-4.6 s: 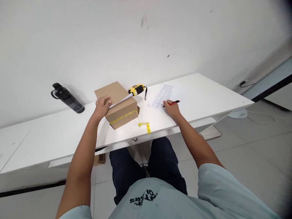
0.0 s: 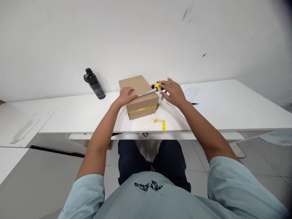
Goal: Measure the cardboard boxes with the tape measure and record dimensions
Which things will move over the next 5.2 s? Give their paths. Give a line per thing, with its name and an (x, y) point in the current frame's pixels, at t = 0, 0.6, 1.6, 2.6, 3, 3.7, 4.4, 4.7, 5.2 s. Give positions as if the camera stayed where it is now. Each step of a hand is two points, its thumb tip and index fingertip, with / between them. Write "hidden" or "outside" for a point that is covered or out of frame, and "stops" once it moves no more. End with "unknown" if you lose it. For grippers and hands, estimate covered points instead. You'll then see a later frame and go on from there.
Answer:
yellow and black tape measure: (157, 86) (158, 87) (163, 84) (163, 84) (159, 88) (158, 88) (157, 87) (163, 85) (164, 86)
right hand: (159, 93)/(158, 86) (161, 90)/(157, 86) (160, 93)/(161, 91) (162, 91)/(161, 89) (162, 81)/(160, 85) (152, 80)/(156, 82) (157, 80)/(157, 81) (163, 80)/(165, 76) (167, 85)/(168, 77)

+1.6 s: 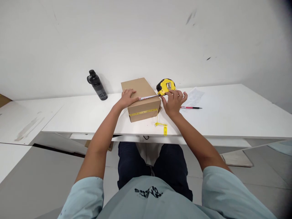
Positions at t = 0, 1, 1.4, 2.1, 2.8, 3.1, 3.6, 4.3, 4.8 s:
yellow and black tape measure: (166, 87) (166, 87) (162, 90) (161, 91) (161, 89) (166, 88) (167, 89) (170, 89) (170, 89)
right hand: (162, 96)/(164, 94) (164, 94)/(164, 92) (164, 84)/(163, 87) (155, 83)/(159, 84) (159, 83)/(159, 83) (166, 83)/(168, 79) (170, 88)/(170, 80) (164, 90)/(172, 81) (164, 91)/(173, 82)

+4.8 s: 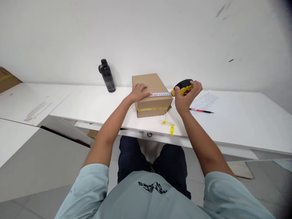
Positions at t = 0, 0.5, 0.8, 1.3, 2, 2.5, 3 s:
left hand: (152, 94)/(147, 87) (145, 87)/(147, 88) stops

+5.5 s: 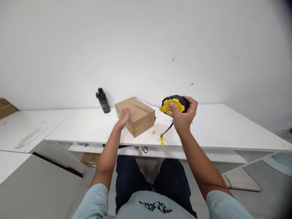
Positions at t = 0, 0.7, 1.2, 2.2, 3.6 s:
brown cardboard box: (136, 116) (131, 121) (133, 120) (137, 118) (130, 129)
yellow and black tape measure: (174, 105) (142, 108) (142, 108) (158, 115) (183, 124)
left hand: (132, 107)/(133, 108) (115, 100)/(115, 103) (123, 102)/(120, 104) (123, 102)/(121, 104) (110, 132)/(114, 123)
right hand: (168, 104)/(181, 97) (138, 107)/(145, 102) (138, 108)/(143, 101) (154, 115)/(160, 109) (195, 120)/(188, 112)

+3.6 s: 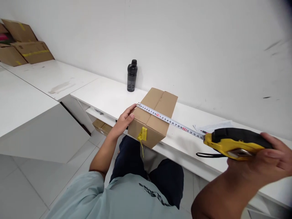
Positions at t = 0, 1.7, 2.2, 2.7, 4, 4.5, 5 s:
brown cardboard box: (153, 117) (163, 106) (164, 108) (162, 102) stops
yellow and black tape measure: (237, 144) (180, 90) (175, 94) (174, 89) stops
red and black pen: (204, 131) hidden hidden (207, 130) (211, 134) (208, 134) (207, 134)
loose strip of yellow tape: (143, 136) (143, 136) (143, 136) (146, 105) (150, 104) stops
left hand: (135, 114)/(138, 105) (140, 101)/(142, 104) (142, 102)/(144, 103) (141, 98)/(143, 101) (139, 97)/(137, 103) stops
right hand: (275, 152)/(262, 134) (185, 76)/(182, 84) (178, 83)/(178, 89) (217, 129)/(219, 127) (210, 124)/(204, 128) (206, 124)/(200, 132) (205, 125)/(199, 132)

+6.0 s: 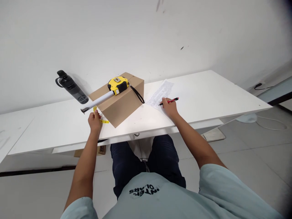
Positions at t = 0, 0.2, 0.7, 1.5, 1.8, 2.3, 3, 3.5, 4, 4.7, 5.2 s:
left hand: (96, 109)/(98, 117) (95, 109)/(98, 116) (87, 110)/(97, 114) (76, 115)/(92, 114) (75, 114)/(91, 115) (99, 113)/(100, 114) (97, 112)/(98, 114) (98, 112)/(93, 111) (98, 114)/(88, 113) (97, 118)/(100, 117) (95, 117)/(98, 115)
right hand: (162, 97)/(161, 105) (163, 96)/(161, 104) (161, 97)/(160, 105) (161, 98)/(160, 105) (161, 99)/(160, 105) (162, 98)/(160, 105) (161, 98)/(161, 105) (162, 98)/(161, 105) (167, 98)/(163, 103) (170, 102)/(170, 98) (172, 101)/(173, 100)

